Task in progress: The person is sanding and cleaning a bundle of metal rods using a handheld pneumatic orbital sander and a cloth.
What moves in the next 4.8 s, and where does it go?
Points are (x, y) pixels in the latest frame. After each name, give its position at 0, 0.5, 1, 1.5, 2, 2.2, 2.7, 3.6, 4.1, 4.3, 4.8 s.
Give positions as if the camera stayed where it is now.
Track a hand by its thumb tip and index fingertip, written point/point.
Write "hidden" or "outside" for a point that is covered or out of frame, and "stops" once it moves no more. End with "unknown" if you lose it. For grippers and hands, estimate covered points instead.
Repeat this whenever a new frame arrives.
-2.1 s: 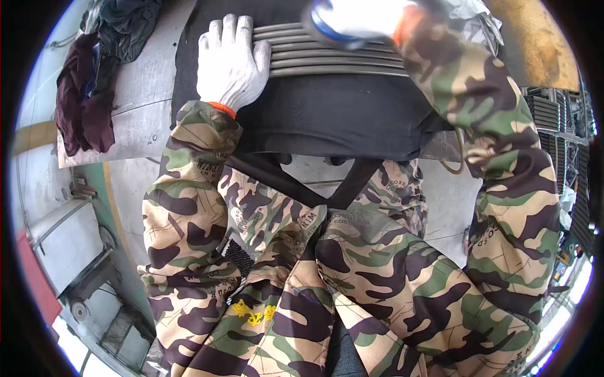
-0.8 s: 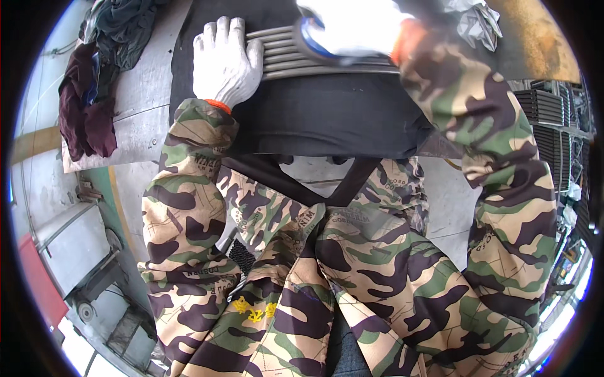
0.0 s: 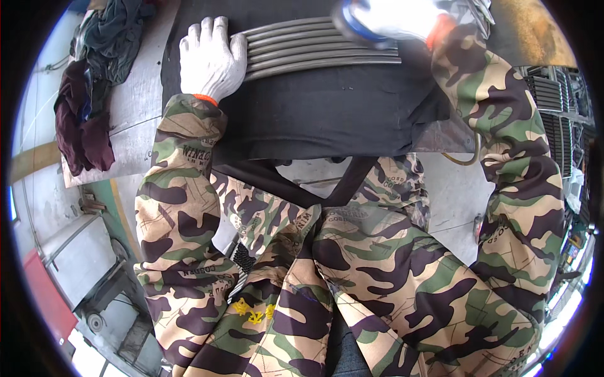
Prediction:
blue pneumatic orbital sander: (366, 21) (355, 35) (336, 40) (338, 28) (367, 35) (361, 40) (349, 36) (370, 41) (378, 38) (370, 32) (371, 41)
bundle of metal rods: (293, 44) (292, 46) (291, 45) (287, 46) (298, 48) (294, 48) (291, 48) (293, 47) (306, 53) (292, 52) (290, 57)
left hand: (239, 36)/(226, 21) (234, 35)/(225, 20) (236, 33)/(224, 18) (233, 38)/(216, 19) (241, 40)/(227, 21) (232, 43)/(219, 26) (231, 44)/(216, 26) (231, 41)/(215, 25) (249, 49)/(232, 28) (235, 53)/(222, 33) (241, 58)/(221, 36)
right hand: (355, 4)/outside (345, 15)/(348, 4) (325, 15)/(329, 5) (326, 9)/outside (357, 17)/(359, 4) (352, 21)/(354, 8) (342, 19)/(343, 8) (363, 23)/(366, 10) (369, 25)/(368, 11) (362, 18)/(360, 6) (361, 32)/(358, 19)

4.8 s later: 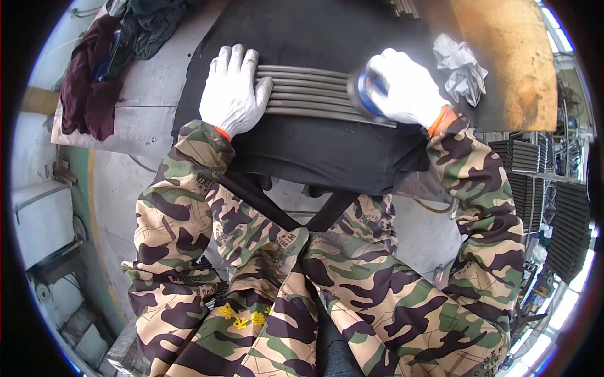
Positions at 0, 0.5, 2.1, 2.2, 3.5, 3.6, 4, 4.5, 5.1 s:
blue pneumatic orbital sander: (377, 94) (343, 94) (332, 80) (334, 80) (371, 84) (373, 84) (372, 88) (376, 93) (378, 93)
left hand: (264, 79)/(254, 53) (264, 79)/(252, 52) (269, 66)/(253, 43) (268, 68)/(253, 45) (263, 60)/(248, 37) (262, 63)/(250, 39) (252, 62)/(244, 43) (246, 75)/(237, 53) (250, 73)/(240, 52)
right hand: (372, 86)/(372, 74) (340, 82)/(340, 70) (323, 72)/(326, 60) (325, 70)/(327, 59) (364, 71)/(367, 61) (368, 70)/(371, 61) (372, 71)/(378, 63) (378, 76)/(381, 67) (379, 76)/(383, 66)

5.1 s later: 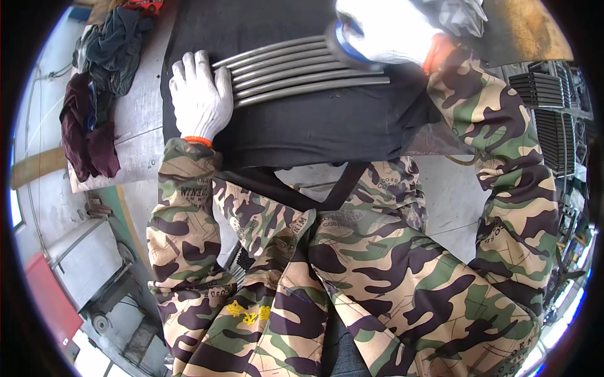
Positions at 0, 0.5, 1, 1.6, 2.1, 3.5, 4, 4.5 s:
blue pneumatic orbital sander: (357, 43) (353, 54) (337, 49) (319, 51) (306, 56) (338, 42) (351, 40) (346, 39)
bundle of metal rods: (283, 68) (282, 63) (284, 72) (283, 75) (277, 69) (278, 64) (276, 62) (286, 54)
left hand: (220, 68)/(204, 52) (210, 59)/(208, 48) (223, 74)/(207, 56) (230, 73)/(212, 58) (220, 65)/(200, 51) (223, 54)/(207, 43) (215, 56)/(210, 47) (233, 46)/(223, 31)
right hand: (351, 24)/(353, 13) (344, 38)/(348, 26) (330, 32)/(333, 20) (310, 35)/(315, 23) (290, 41)/(293, 29) (330, 22)/(334, 12) (344, 24)/(349, 15) (338, 25)/(341, 14)

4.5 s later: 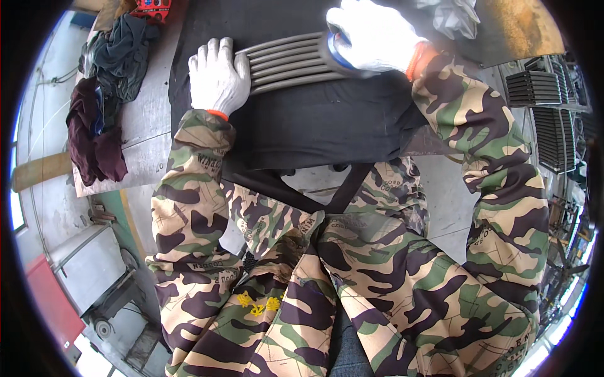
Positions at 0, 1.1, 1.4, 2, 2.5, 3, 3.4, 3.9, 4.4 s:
blue pneumatic orbital sander: (347, 50) (348, 54) (339, 49) (345, 45) (354, 54) (352, 54) (338, 52) (311, 66) (299, 71)
bundle of metal rods: (290, 62) (287, 72) (283, 66) (291, 74) (288, 68) (288, 68) (284, 68) (264, 75) (270, 79)
left hand: (238, 55)/(228, 40) (241, 66)/(226, 53) (235, 55)/(220, 44) (245, 64)/(228, 50) (235, 60)/(223, 44) (237, 60)/(223, 44) (240, 59)/(223, 45) (236, 67)/(218, 46) (240, 76)/(219, 54)
right hand: (340, 37)/(343, 26) (339, 36)/(342, 26) (332, 34)/(336, 23) (337, 29)/(339, 18) (349, 34)/(351, 23) (346, 40)/(348, 29) (326, 41)/(324, 31) (308, 54)/(304, 40) (292, 59)/(288, 47)

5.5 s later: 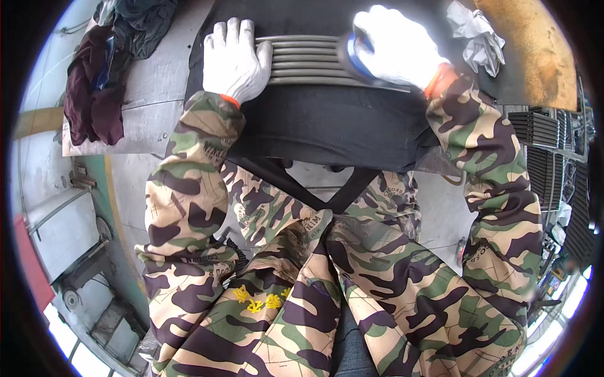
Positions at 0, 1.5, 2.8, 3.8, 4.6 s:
blue pneumatic orbital sander: (366, 57) (391, 71) (339, 69) (309, 60) (387, 63)
bundle of metal rods: (311, 60) (312, 61) (306, 72) (299, 73) (311, 73)
left hand: (266, 41)/(251, 21) (253, 40)/(243, 25) (261, 62)/(250, 35) (264, 57)/(256, 31) (252, 60)/(242, 37)
right hand: (363, 37)/(365, 26) (394, 51)/(398, 42) (330, 52)/(326, 38) (299, 42)/(304, 30) (379, 47)/(379, 34)

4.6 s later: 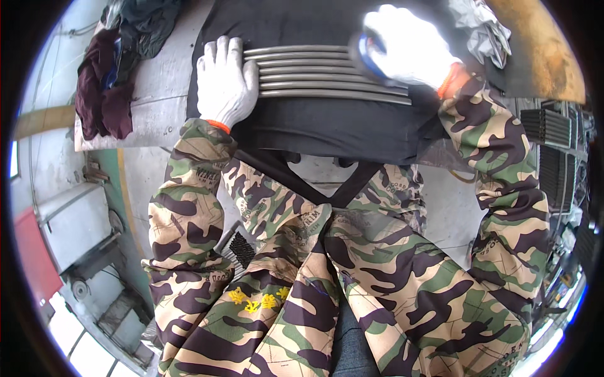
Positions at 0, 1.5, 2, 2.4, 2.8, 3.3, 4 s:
blue pneumatic orbital sander: (379, 57) (342, 56) (313, 58) (324, 55) (362, 56) (369, 65) (432, 54)
bundle of metal rods: (306, 72) (302, 65) (301, 67) (312, 74) (306, 68) (294, 59) (313, 74)
left hand: (248, 62)/(237, 40) (248, 46)/(235, 34) (254, 43)/(241, 32) (260, 54)/(251, 38) (251, 47)/(244, 39) (239, 42)/(237, 36) (266, 95)/(242, 47)
right hand: (370, 41)/(369, 28) (335, 43)/(339, 33) (303, 41)/(307, 32) (311, 37)/(312, 27) (353, 37)/(356, 28) (365, 48)/(368, 36) (426, 39)/(426, 26)

